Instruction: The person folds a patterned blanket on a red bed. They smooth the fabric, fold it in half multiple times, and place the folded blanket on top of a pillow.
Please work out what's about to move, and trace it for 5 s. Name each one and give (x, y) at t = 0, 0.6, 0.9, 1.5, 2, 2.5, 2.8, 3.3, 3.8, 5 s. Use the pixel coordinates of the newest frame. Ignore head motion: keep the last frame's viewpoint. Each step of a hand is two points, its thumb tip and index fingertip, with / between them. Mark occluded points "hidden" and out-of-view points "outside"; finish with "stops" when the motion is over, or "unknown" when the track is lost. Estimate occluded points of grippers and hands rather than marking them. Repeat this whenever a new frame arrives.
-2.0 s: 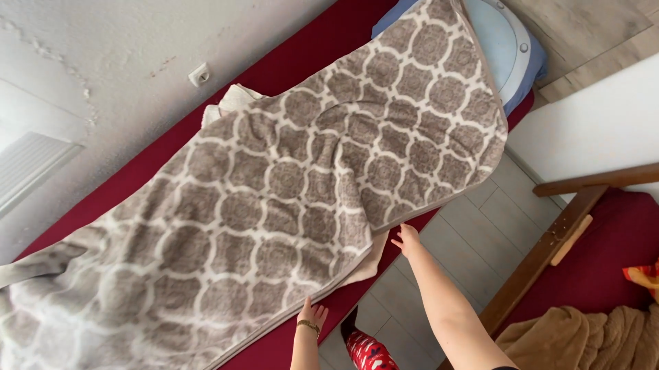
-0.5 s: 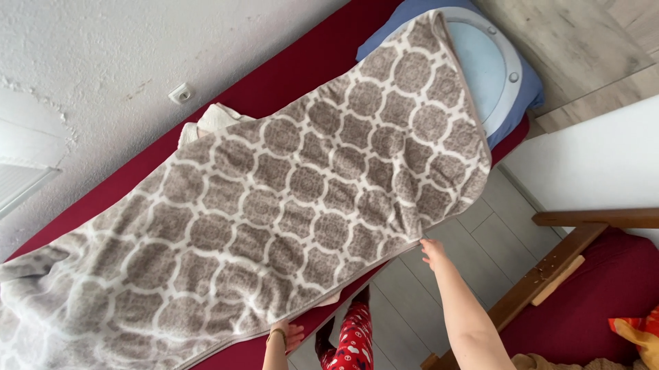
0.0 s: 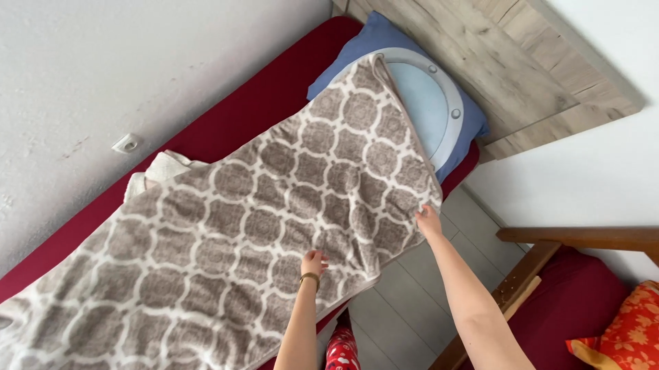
grey and white patterned blanket: (232, 236) (257, 227) (250, 226) (234, 245) (232, 256) (258, 250) (251, 256) (225, 267) (169, 315) (175, 308)
left hand: (320, 253)/(323, 252) (359, 210)/(363, 211) (393, 187)/(386, 187) (397, 189)/(394, 175) (388, 227)/(383, 220) (491, 236)/(483, 230) (502, 228)/(505, 214) (446, 257)/(447, 241) (327, 334)/(326, 320) outside
right hand: (415, 211)/(422, 207) (420, 190)/(438, 179) (401, 199)/(406, 190) (365, 129)/(393, 104) (397, 84)/(401, 83) (424, 59)/(426, 49) (387, 32)/(401, 47) (359, 45)/(361, 37) (245, 70)/(249, 69) (154, 256)/(144, 241)

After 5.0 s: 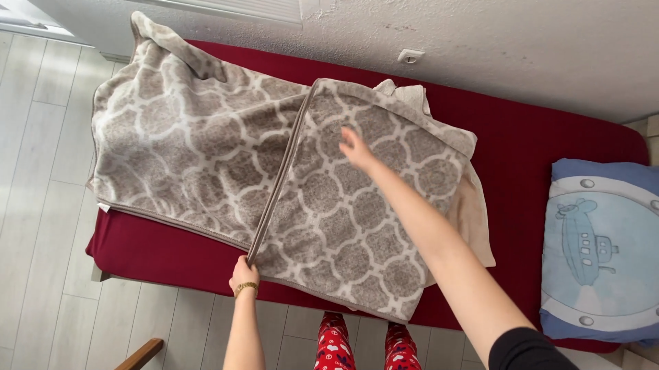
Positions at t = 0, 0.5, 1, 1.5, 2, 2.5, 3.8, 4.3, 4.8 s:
grey and white patterned blanket: (293, 185) (284, 186) (293, 174) (304, 176) (298, 179) (291, 188) (298, 170) (382, 86) (406, 189)
left hand: (255, 267)/(249, 258) (370, 309)/(366, 316) (395, 311)/(382, 319) (399, 337)/(383, 328) (403, 333)/(391, 338) (326, 281)/(314, 294) (267, 223)/(260, 212) (268, 43)/(247, 48) (325, 249)/(305, 220)
right hand: (341, 147)/(345, 129) (432, 191)/(434, 188) (461, 153)/(471, 142) (495, 116)/(505, 121) (485, 108)/(495, 116) (423, 243)/(440, 236) (469, 283)/(470, 274) outside outside

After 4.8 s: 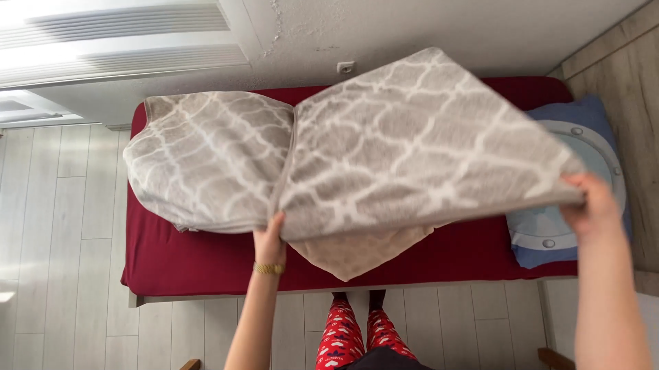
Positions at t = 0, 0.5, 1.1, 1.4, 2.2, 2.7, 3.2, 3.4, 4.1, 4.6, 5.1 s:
grey and white patterned blanket: (335, 159) (319, 207) (312, 210) (311, 211) (305, 200) (306, 209) (306, 204) (316, 207) (313, 201) (296, 201) (298, 207)
left hand: (284, 212)/(272, 201) (318, 290)/(307, 295) (323, 303)/(311, 308) (333, 315)/(328, 314) (328, 321)/(323, 319) (306, 296)/(303, 298) (302, 288)/(302, 289) (284, 277)/(286, 280) (211, 239)/(224, 255) (170, 253)/(175, 252) (213, 241)/(208, 225)
right hand: (563, 178)/(562, 164) (489, 291)/(506, 290) (428, 271)/(435, 262) (372, 185)/(374, 181) (351, 124)/(348, 123) (323, 157)/(327, 142) (349, 258)/(353, 247) (345, 266)/(347, 256) (281, 247)/(282, 239) (245, 245)/(244, 239) (181, 250)/(204, 216)

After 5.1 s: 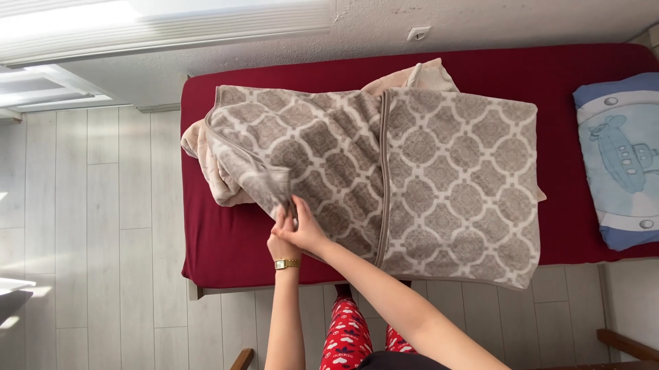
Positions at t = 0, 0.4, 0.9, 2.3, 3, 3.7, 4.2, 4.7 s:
grey and white patterned blanket: (396, 185) (397, 185) (395, 181) (460, 183) (506, 191) (429, 190) (428, 182) (439, 193)
left hand: (295, 224)/(290, 207) (310, 237)/(312, 221) (284, 168)/(255, 145) outside/(366, 3) (570, 66)/(562, 75) (512, 148)/(502, 133) (381, 240)/(355, 245) (382, 278)/(373, 275)
right hand: (275, 235)/(291, 196) (300, 192)/(308, 191) (294, 226)/(293, 219) (486, 306)/(486, 307) (588, 313)/(600, 328) (511, 287)/(512, 291) (513, 271)/(523, 264) (535, 283)/(533, 280)

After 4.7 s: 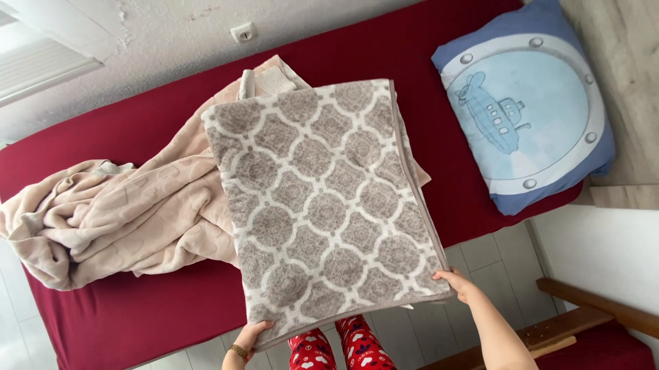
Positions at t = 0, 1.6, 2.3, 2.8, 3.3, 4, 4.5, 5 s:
grey and white patterned blanket: (324, 206) (439, 29) (387, 160) (391, 160) (379, 161) (382, 160) (381, 179) (375, 119)
pale pink fleece blanket: (149, 211) (149, 211) (149, 211) (188, 201) (152, 233) (122, 218) stops
left hand: (273, 321)/(271, 315) (128, 109)/(136, 102) (329, 272)/(315, 279) (278, 245)/(264, 253) (47, 289)/(18, 308) (340, 261)/(313, 262) (298, 273)/(300, 267) (176, 186)/(129, 167)
right hand: (434, 277)/(438, 270) outside (525, 201)/(533, 204) (522, 205)/(528, 209) (499, 204)/(511, 210) (502, 211)/(506, 215) (517, 224)/(514, 228) (586, 71)/(594, 60)

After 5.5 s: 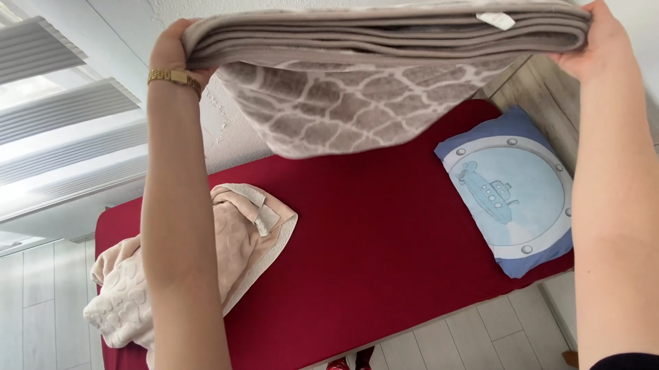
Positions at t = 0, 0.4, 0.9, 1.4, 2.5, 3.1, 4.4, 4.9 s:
grey and white patterned blanket: (371, 77) (370, 166) (355, 233) (350, 236) stops
left hand: (221, 60)/(220, 69) (246, 202)/(246, 196) (288, 319)/(286, 321) (283, 315)/(273, 310) (303, 262)/(287, 255) (343, 228)/(341, 215) (323, 179)/(312, 164) (309, 190)/(304, 178)
right hand: (573, 13)/(567, 17) (514, 166)/(512, 167) (456, 293)/(454, 297) (440, 290)/(445, 281) (419, 251)/(430, 241) (345, 234)/(345, 220) (364, 175)/(369, 159) (395, 184)/(399, 174)

